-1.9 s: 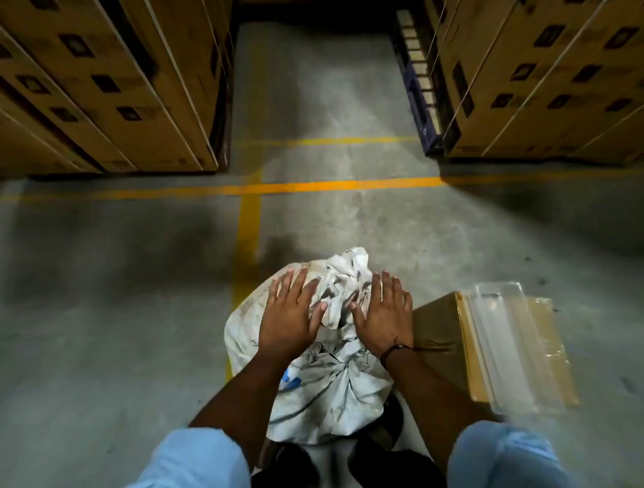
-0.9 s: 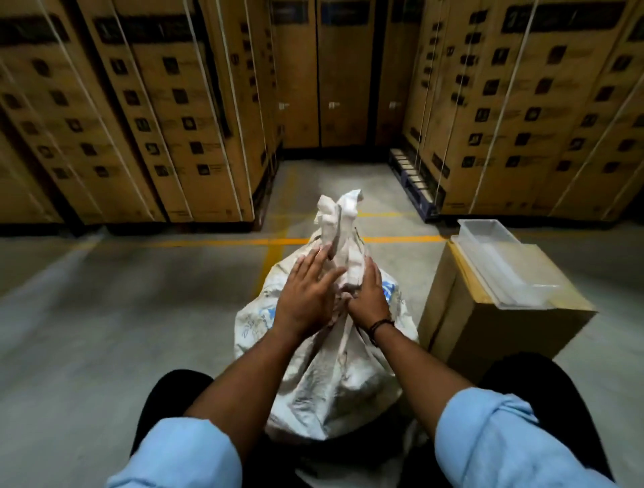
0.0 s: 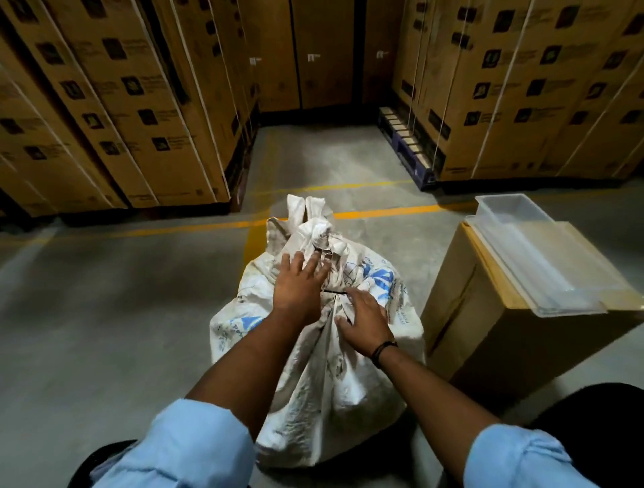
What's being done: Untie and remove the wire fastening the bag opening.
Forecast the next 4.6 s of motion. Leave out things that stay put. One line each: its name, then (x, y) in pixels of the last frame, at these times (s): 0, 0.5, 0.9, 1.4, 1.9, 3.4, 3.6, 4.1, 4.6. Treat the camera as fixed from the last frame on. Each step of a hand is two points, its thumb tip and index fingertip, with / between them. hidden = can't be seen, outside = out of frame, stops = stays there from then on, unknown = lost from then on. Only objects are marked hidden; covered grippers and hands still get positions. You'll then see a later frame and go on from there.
white woven sack: (317, 347) (324, 363) (322, 358) (319, 372) (319, 374) (326, 365) (326, 364) stops
thin black wire: (336, 292) (336, 292) (336, 292) (332, 384) (344, 393) (365, 387) (365, 386) (361, 385) (360, 382)
left hand: (321, 298)/(327, 258) (370, 295)/(394, 279) (312, 304)/(292, 301) (325, 362)/(309, 367) (336, 359)/(322, 363) (351, 360)/(334, 341) (351, 361)/(337, 337) (353, 359)/(340, 329) (339, 365)/(329, 356)
right hand: (338, 318)/(346, 289) (325, 345)/(331, 333) (336, 358)/(325, 316) (340, 355)/(346, 355) (350, 363)/(358, 369) (354, 373)/(348, 363) (354, 373)/(346, 362) (347, 370)/(341, 361) (346, 375)/(341, 366)

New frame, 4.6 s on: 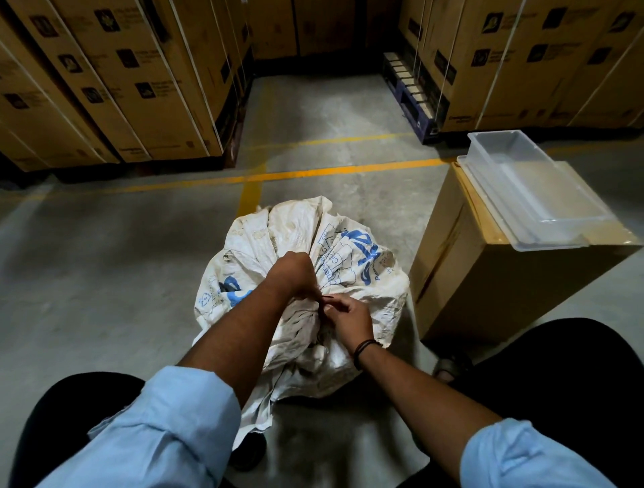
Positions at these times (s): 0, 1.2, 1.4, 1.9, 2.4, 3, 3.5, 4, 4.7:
thin black wire: (323, 298) (314, 301) (313, 303) (315, 303) (315, 309) stops
left hand: (319, 299)/(309, 291) (306, 299)/(305, 293) (305, 301)/(305, 295) (305, 300)/(306, 296) (306, 304)/(307, 298) stops
right hand: (326, 310)/(322, 302) (310, 310)/(313, 304) (311, 313)/(316, 308) (312, 315)/(315, 308) (316, 320)/(317, 315) (309, 317)/(317, 318) (310, 319)/(317, 321) (313, 319)/(319, 321) (321, 323)/(322, 325)

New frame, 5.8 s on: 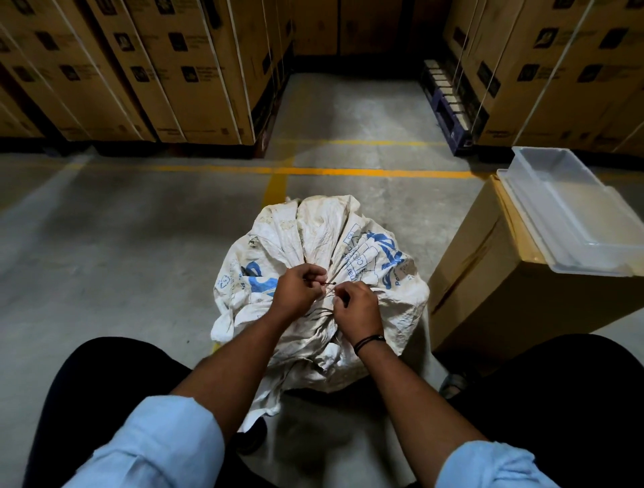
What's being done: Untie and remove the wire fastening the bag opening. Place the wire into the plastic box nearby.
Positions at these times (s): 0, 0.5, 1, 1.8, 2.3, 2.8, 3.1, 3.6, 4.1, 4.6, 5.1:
thin black wire: (330, 288) (327, 286) (339, 275) (427, 204) (611, 160) (574, 195) (567, 198) (574, 195) hidden hidden hidden
left hand: (318, 293)/(322, 279) (327, 292)/(326, 277) (333, 296)/(329, 275) (369, 234)/(371, 234) (532, 125)/(542, 114) (551, 155)/(565, 132) (537, 160)/(558, 146) (518, 164)/(542, 151) (422, 201)/(437, 189) (280, 268)/(292, 262) (257, 286)/(265, 277)
right hand: (335, 301)/(334, 294) (331, 288)/(332, 290) (352, 267)/(353, 270) (509, 197)/(509, 197) outside (627, 224)/(621, 228) (624, 221)/(612, 228) (615, 211)/(610, 210) (466, 214)/(465, 212) (318, 316)/(314, 312) (220, 401)/(251, 338)

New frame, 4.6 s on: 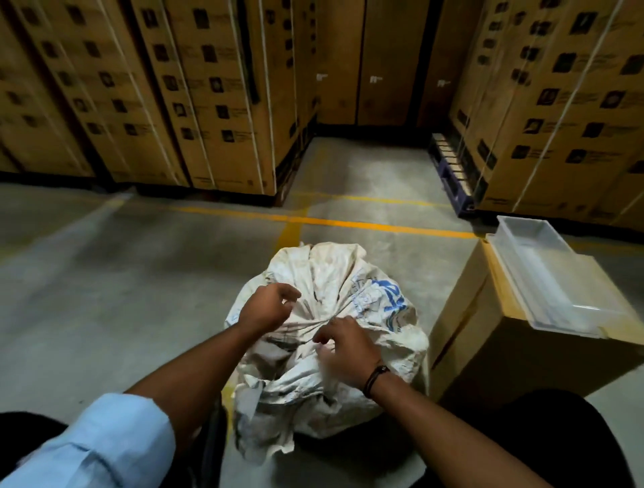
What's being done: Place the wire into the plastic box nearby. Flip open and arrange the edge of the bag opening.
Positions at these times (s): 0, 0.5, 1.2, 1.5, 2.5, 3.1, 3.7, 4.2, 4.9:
white woven sack: (327, 342) (330, 333) (323, 338) (337, 339) (333, 325) (337, 339) (344, 329) (345, 336) (341, 348)
left hand: (286, 305)/(297, 300) (265, 319)/(272, 312) (286, 294)/(293, 300) (325, 313)/(333, 308) (337, 219)/(334, 223) (343, 283)/(339, 259) (313, 278)/(310, 284) (315, 272)/(309, 249) (361, 281)/(351, 256)
right hand: (315, 349)/(313, 345) (222, 418)/(254, 365) (349, 301)/(346, 282) (407, 275)/(408, 258) (334, 308)/(338, 289) (390, 275)/(413, 298) (358, 301)/(364, 264) (349, 273)/(339, 234) (355, 281)/(386, 258)

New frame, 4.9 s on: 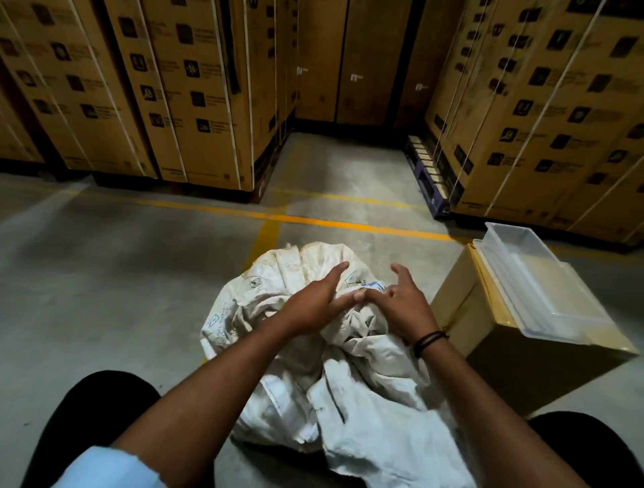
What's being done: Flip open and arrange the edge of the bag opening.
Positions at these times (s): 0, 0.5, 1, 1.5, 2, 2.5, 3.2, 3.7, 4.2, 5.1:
white woven sack: (327, 354) (323, 359) (328, 343) (336, 329) (330, 338) (328, 330) (314, 331) (315, 337) (323, 340) (311, 339)
left hand: (363, 291)/(350, 263) (323, 262)/(310, 251) (313, 306)/(250, 283) (268, 248)/(247, 238) (362, 391)/(367, 301) (324, 280)/(337, 259) (325, 298)/(336, 287) (318, 340)/(314, 315) (354, 365)/(347, 307) (329, 377)/(324, 346)
right hand: (357, 291)/(386, 266) (357, 314)/(381, 287) (407, 273)/(426, 268) (417, 266)/(457, 238) (417, 267)/(461, 247) (360, 320)/(372, 254) (347, 341)/(353, 260) (354, 317)/(339, 284) (371, 308)/(365, 294) (349, 340)/(333, 309)

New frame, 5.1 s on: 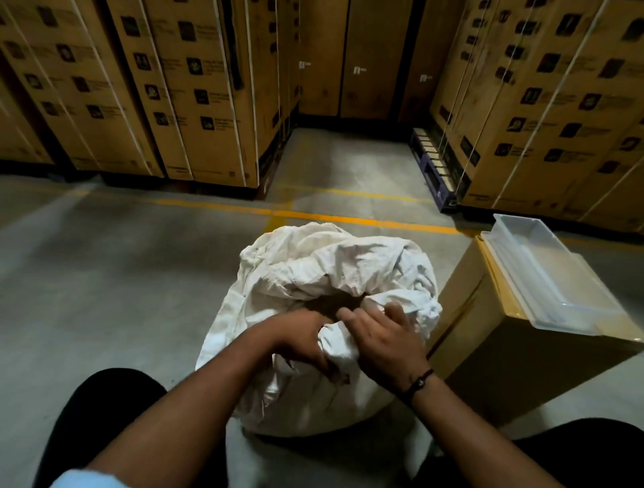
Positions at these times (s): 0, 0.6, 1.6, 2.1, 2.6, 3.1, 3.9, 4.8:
white woven sack: (320, 332) (328, 335) (324, 323) (329, 337) (336, 343) (348, 336) (348, 332) (326, 334)
left hand: (339, 370)/(333, 340) (352, 367)/(330, 329) (325, 302)/(314, 303) (316, 307)/(302, 268) (337, 260)/(345, 274) (350, 273)/(340, 259) (310, 249)/(301, 237) (306, 278)/(292, 270)
right hand: (357, 333)/(341, 303) (368, 341)/(365, 313) (350, 376)/(357, 325) (325, 376)/(331, 321) (369, 273)/(375, 264) (421, 229)/(456, 227) (399, 233)/(405, 253) (323, 246)/(333, 245)

